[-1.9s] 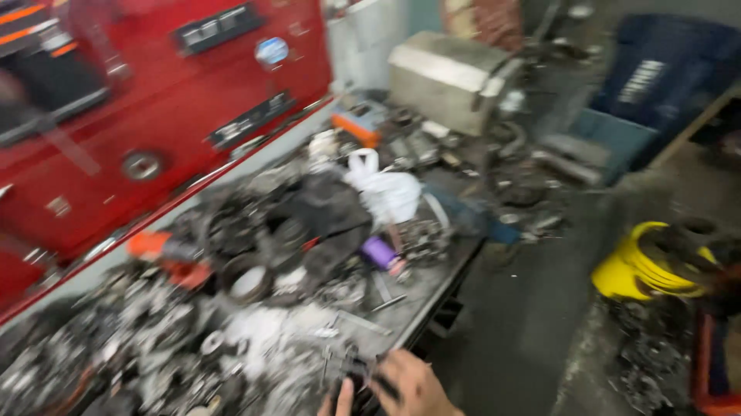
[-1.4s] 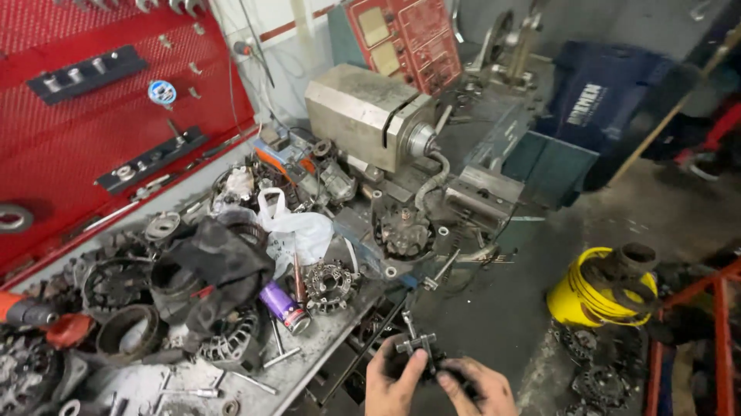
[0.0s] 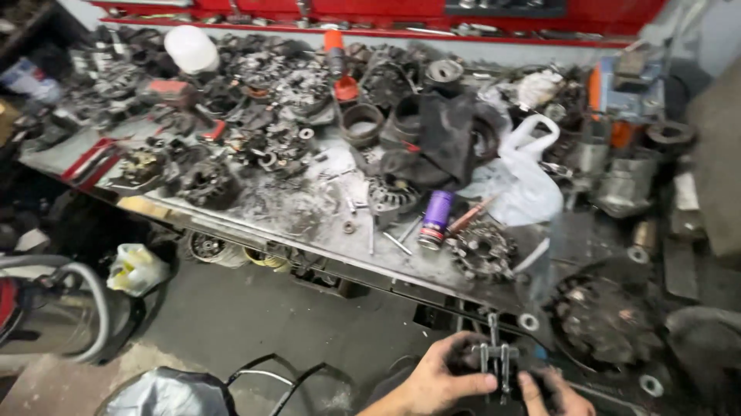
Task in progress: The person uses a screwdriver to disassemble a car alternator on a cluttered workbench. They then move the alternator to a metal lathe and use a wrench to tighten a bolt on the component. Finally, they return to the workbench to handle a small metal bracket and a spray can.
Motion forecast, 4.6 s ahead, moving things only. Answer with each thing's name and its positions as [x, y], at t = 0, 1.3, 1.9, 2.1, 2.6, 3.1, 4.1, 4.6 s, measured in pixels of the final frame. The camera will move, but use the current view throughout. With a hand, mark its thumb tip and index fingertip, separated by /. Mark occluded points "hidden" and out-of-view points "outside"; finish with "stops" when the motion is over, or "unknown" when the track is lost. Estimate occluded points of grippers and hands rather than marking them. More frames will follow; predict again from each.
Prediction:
small metal bearing puller: [494, 358] [291, 241] [291, 237] [283, 244] [270, 221] [274, 223] [288, 223] [287, 221]
black-handled screwdriver: hidden [352, 141] [330, 132] stops
dark grey cloth: [431, 144] [431, 144] [431, 144] [431, 144] [431, 144] [431, 144] [431, 113] [425, 124]
left hand: [487, 386]/[489, 349] [290, 251]/[289, 239] [287, 248]/[287, 235] [281, 254]/[280, 244] [268, 224]/[271, 219] [271, 229]/[277, 221] [283, 229]/[290, 221] [282, 225]/[290, 219]
right hand: [526, 384]/[529, 374] [366, 150]/[381, 138] [343, 137]/[345, 135] [343, 142]/[348, 132] [361, 120]/[358, 123] [326, 215]/[344, 209] [422, 129]/[430, 121] [363, 205]/[394, 166]

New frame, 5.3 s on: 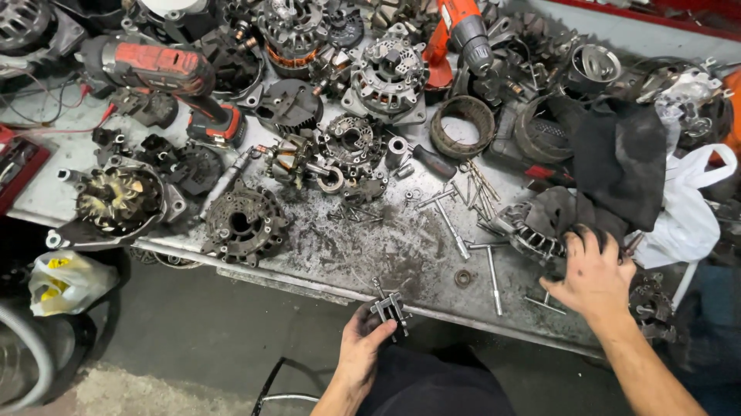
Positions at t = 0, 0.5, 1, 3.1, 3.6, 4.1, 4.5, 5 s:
small metal bearing puller: [389, 310] [387, 318] [369, 320] [584, 203] [661, 177] outside [427, 290] [409, 305]
dark grey cloth: [608, 173] [604, 175] [604, 175] [543, 183] [623, 169] [726, 151] stops
purple spray can: [590, 262] [590, 262] [590, 262] [590, 262] [590, 262] [590, 262] [568, 246] [599, 238]
left hand: [391, 325]/[381, 303] [396, 331]/[384, 308] [377, 334]/[367, 314] [581, 229]/[576, 207] unknown
right hand: [545, 280]/[572, 233] [510, 271]/[544, 229] [558, 249]/[594, 221] unknown

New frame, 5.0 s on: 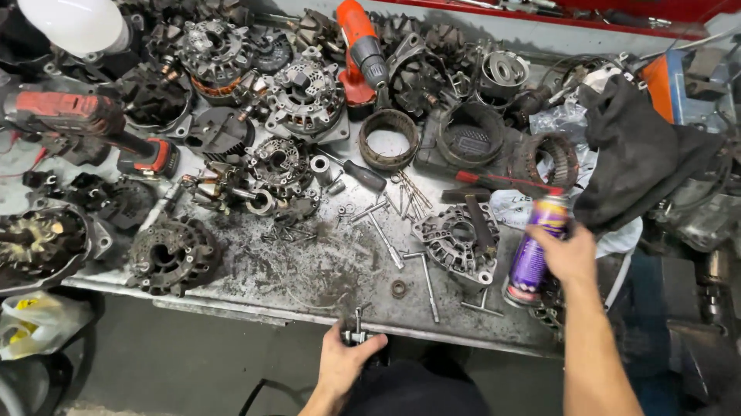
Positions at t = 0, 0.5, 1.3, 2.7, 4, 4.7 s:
small metal bearing puller: [355, 335] [368, 329] [353, 335] [377, 322] [377, 312] [392, 304]
purple spray can: [536, 248] [565, 222] [564, 225] [596, 246] stops
silver alternator end housing: [459, 240] [459, 240] [459, 240] [505, 256] [500, 268] [500, 268]
left hand: [382, 340]/[357, 320] [393, 333]/[378, 316] [377, 337]/[361, 327] [387, 312]/[366, 302] [358, 309]/[385, 294] [400, 329]/[390, 283]
right hand: [533, 230]/[553, 225] [559, 220]/[591, 211] [446, 284]/[516, 239] [455, 266]/[467, 250] [407, 248]/[426, 251] [441, 328]/[443, 311]

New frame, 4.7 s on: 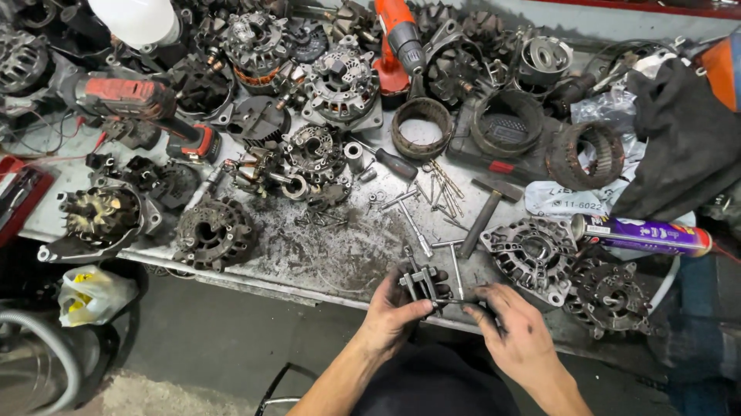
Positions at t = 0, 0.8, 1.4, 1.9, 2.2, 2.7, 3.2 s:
small metal bearing puller: [420, 285] [432, 306] [442, 319] [442, 322] [436, 321] [431, 332] [443, 321]
left hand: [428, 310]/[419, 266] [421, 334]/[428, 276] [428, 348]/[440, 288] [431, 352]/[441, 292] [429, 351]/[437, 290] [427, 358]/[437, 298] [431, 354]/[440, 292]
right hand: [470, 312]/[473, 295] [467, 333]/[467, 317] [466, 355]/[467, 343] [469, 343]/[466, 333] [466, 356]/[459, 337] [457, 358]/[457, 350] [480, 347]/[477, 334]

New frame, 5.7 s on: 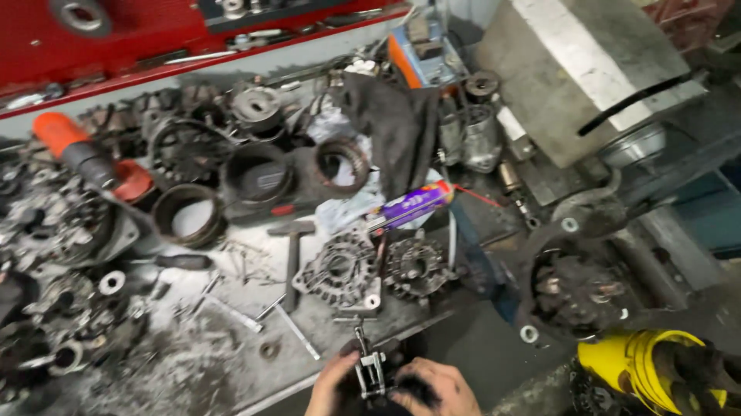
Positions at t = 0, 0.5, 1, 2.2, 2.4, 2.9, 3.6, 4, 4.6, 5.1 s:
small metal bearing puller: [370, 372] [374, 375] [377, 377] outside outside outside outside outside outside outside
silver alternator end housing: [342, 270] [342, 270] [342, 270] [336, 256] [323, 248] [329, 216] [325, 234] [301, 240] [317, 227] [317, 227]

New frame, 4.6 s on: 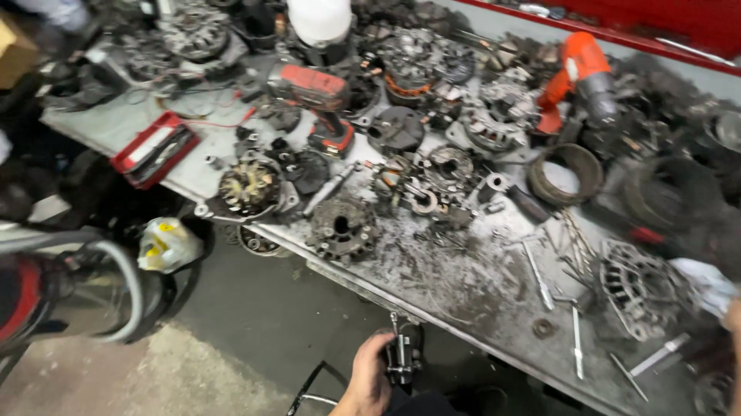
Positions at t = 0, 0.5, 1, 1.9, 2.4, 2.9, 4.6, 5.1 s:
small metal bearing puller: [401, 356] [431, 347] [467, 361] [402, 391] hidden hidden hidden hidden
left hand: [392, 336]/[401, 334] [424, 337]/[422, 330] [449, 339]/[459, 333] [383, 343]/[400, 355] [186, 152]/[180, 144] [223, 155]/[211, 165] unknown

